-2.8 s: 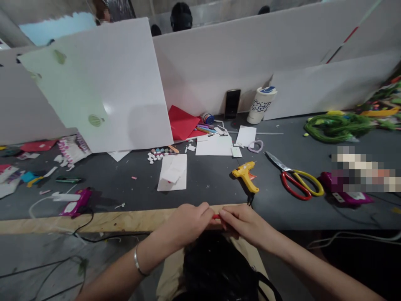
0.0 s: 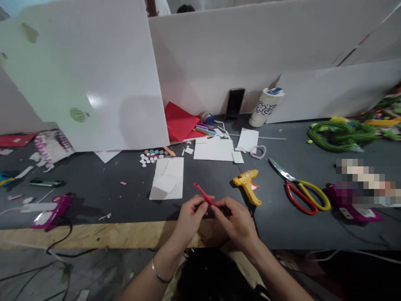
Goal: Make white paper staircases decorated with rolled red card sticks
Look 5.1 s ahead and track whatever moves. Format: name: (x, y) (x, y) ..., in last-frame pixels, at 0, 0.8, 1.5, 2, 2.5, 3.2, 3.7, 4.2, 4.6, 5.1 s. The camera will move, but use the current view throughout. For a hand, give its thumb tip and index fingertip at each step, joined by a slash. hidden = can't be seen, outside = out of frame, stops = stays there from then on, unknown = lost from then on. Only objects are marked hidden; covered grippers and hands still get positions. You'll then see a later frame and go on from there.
rolled red card stick: (205, 196) (204, 195) (209, 195) (207, 197) (209, 194) (214, 215) (215, 213) (218, 214) (215, 210) (213, 201)
left hand: (208, 204)/(214, 202) (207, 197)/(203, 203) (213, 204)/(207, 203) (214, 204)/(208, 204) (208, 199)/(207, 202) (207, 212)/(217, 214) (206, 209)/(215, 211) (213, 214)/(215, 214) (213, 214)/(217, 214) (215, 200)/(208, 199)
right hand: (214, 207)/(214, 211) (215, 220)/(213, 217) (215, 211)/(214, 217) (214, 211)/(214, 214) (217, 206)/(217, 211) (220, 218)/(216, 221) (223, 213)/(220, 223) (227, 217)/(220, 213) (223, 210)/(218, 213) (213, 210)/(214, 205)

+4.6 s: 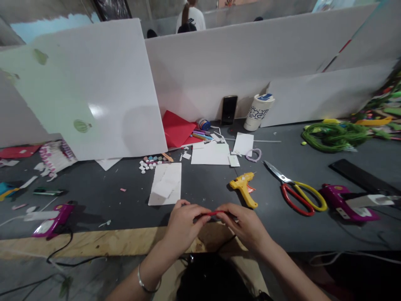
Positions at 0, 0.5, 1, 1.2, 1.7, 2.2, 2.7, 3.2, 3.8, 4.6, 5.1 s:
rolled red card stick: (212, 213) (210, 205) (212, 206) (211, 205) (207, 194) (209, 183) (202, 182) (202, 178) stops
yellow glue gun: (242, 186) (242, 186) (242, 186) (242, 186) (242, 186) (242, 186) (242, 186) (242, 186) (245, 181) (223, 188) (222, 188)
left hand: (210, 218)/(213, 217) (210, 203)/(205, 202) (211, 208)/(209, 206) (212, 206)/(210, 205) (214, 198)/(212, 199) (211, 184)/(212, 184) (202, 180)/(206, 181) (203, 177)/(204, 178) (204, 178)/(205, 181) stops
right hand: (218, 213)/(215, 216) (210, 214)/(210, 209) (214, 208)/(213, 212) (214, 208)/(213, 206) (216, 197)/(213, 202) (218, 185)/(216, 189) (224, 171)/(223, 171) (262, 176)/(262, 177) (248, 191)/(249, 184) (222, 199)/(225, 205) (222, 200)/(226, 205)

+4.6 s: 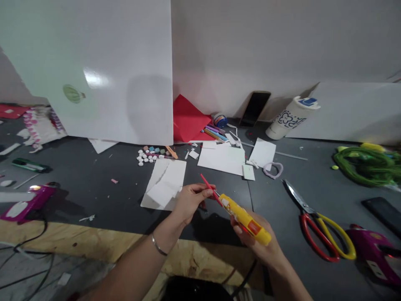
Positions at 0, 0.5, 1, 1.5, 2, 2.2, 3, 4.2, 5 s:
rolled red card stick: (212, 190) (211, 189) (212, 190) (211, 190) (211, 192) (216, 200) (226, 208) (229, 201) (214, 198)
yellow glue gun: (242, 217) (241, 217) (253, 215) (275, 211) (261, 211) (263, 212) (272, 233) stops
left hand: (215, 190)/(214, 191) (216, 191)/(215, 193) (215, 190)/(214, 192) (213, 189)/(210, 191) (218, 196)/(211, 198) (221, 200)/(214, 202) (222, 205)/(219, 205) (206, 189)/(211, 195) (215, 195)/(218, 192)
right hand: (232, 224)/(234, 230) (232, 224)/(235, 231) (240, 222)/(239, 225) (257, 220)/(261, 215) (256, 224)/(265, 212) (257, 221)/(262, 205) (231, 211)/(231, 213) (242, 208)/(247, 206) (221, 211)/(226, 211)

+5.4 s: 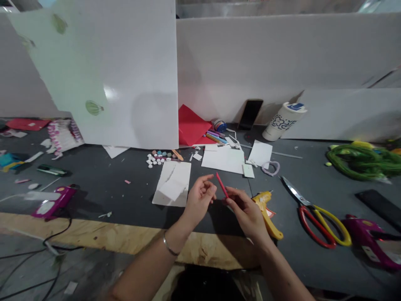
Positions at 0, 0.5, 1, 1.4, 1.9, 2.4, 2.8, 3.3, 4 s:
rolled red card stick: (223, 187) (231, 186) (225, 195) (229, 192) (219, 204) (225, 209) (249, 189) (233, 151) (208, 209)
plain white paper staircase on a base: (172, 183) (172, 183) (188, 184) (196, 182) (189, 186) (212, 188) (199, 183) (204, 181) (207, 183)
white rectangular card sheet: (223, 159) (223, 159) (223, 159) (223, 159) (223, 159) (223, 159) (223, 159) (226, 146) (228, 156)
left hand: (216, 187)/(214, 178) (153, 196)/(153, 185) (172, 203)/(175, 193) (188, 208)/(187, 198) (175, 207)/(178, 198) (189, 188)/(197, 181) (178, 180)/(183, 173) (181, 176)/(184, 174) (196, 213)/(197, 204)
right hand: (227, 200)/(225, 190) (229, 197)/(229, 195) (222, 206)/(224, 204) (223, 200)/(226, 199) (214, 214)/(216, 212) (219, 218)/(220, 215) (239, 192)/(241, 194) (226, 155)/(230, 156) (211, 222)/(211, 223)

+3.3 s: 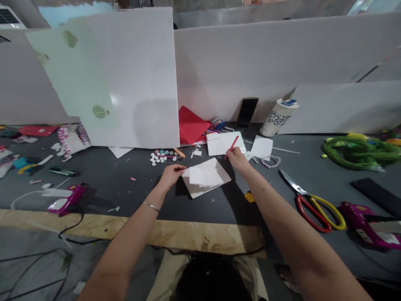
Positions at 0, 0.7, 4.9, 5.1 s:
rolled red card stick: (232, 147) (210, 200) (149, 198) (147, 195)
large white and green board with balloon prints: (113, 80) (113, 80) hidden (154, 57)
left hand: (184, 172)/(186, 170) (198, 203)/(199, 196) (138, 202)/(147, 193) (141, 199)/(147, 190)
right hand: (225, 151)/(229, 152) (213, 211)/(212, 212) unknown

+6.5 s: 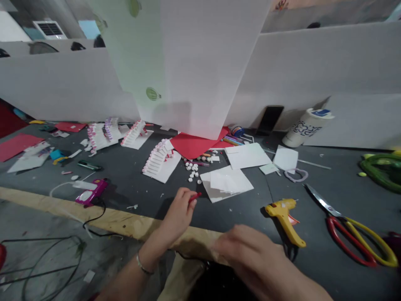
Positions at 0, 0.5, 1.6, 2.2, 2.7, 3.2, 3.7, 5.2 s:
rolled red card stick: (195, 196) (189, 191) hidden (147, 169) (136, 180) (215, 215) (224, 213) (226, 211)
paper staircase with pink decorations: (162, 161) (162, 161) (155, 165) (163, 164) (166, 169) stops
left hand: (192, 199)/(196, 195) (185, 192)/(189, 185) (140, 171)/(142, 164) (148, 172)/(146, 169) (143, 183)/(140, 178) (211, 220)/(214, 221) (221, 219)/(222, 224) (229, 217)/(226, 221)
right hand: (230, 256)/(212, 250) (291, 290)/(279, 295) (179, 220)/(171, 211) (178, 193)/(177, 178) (218, 219)/(211, 205) (222, 214)/(214, 209) (224, 215)/(220, 211) unknown

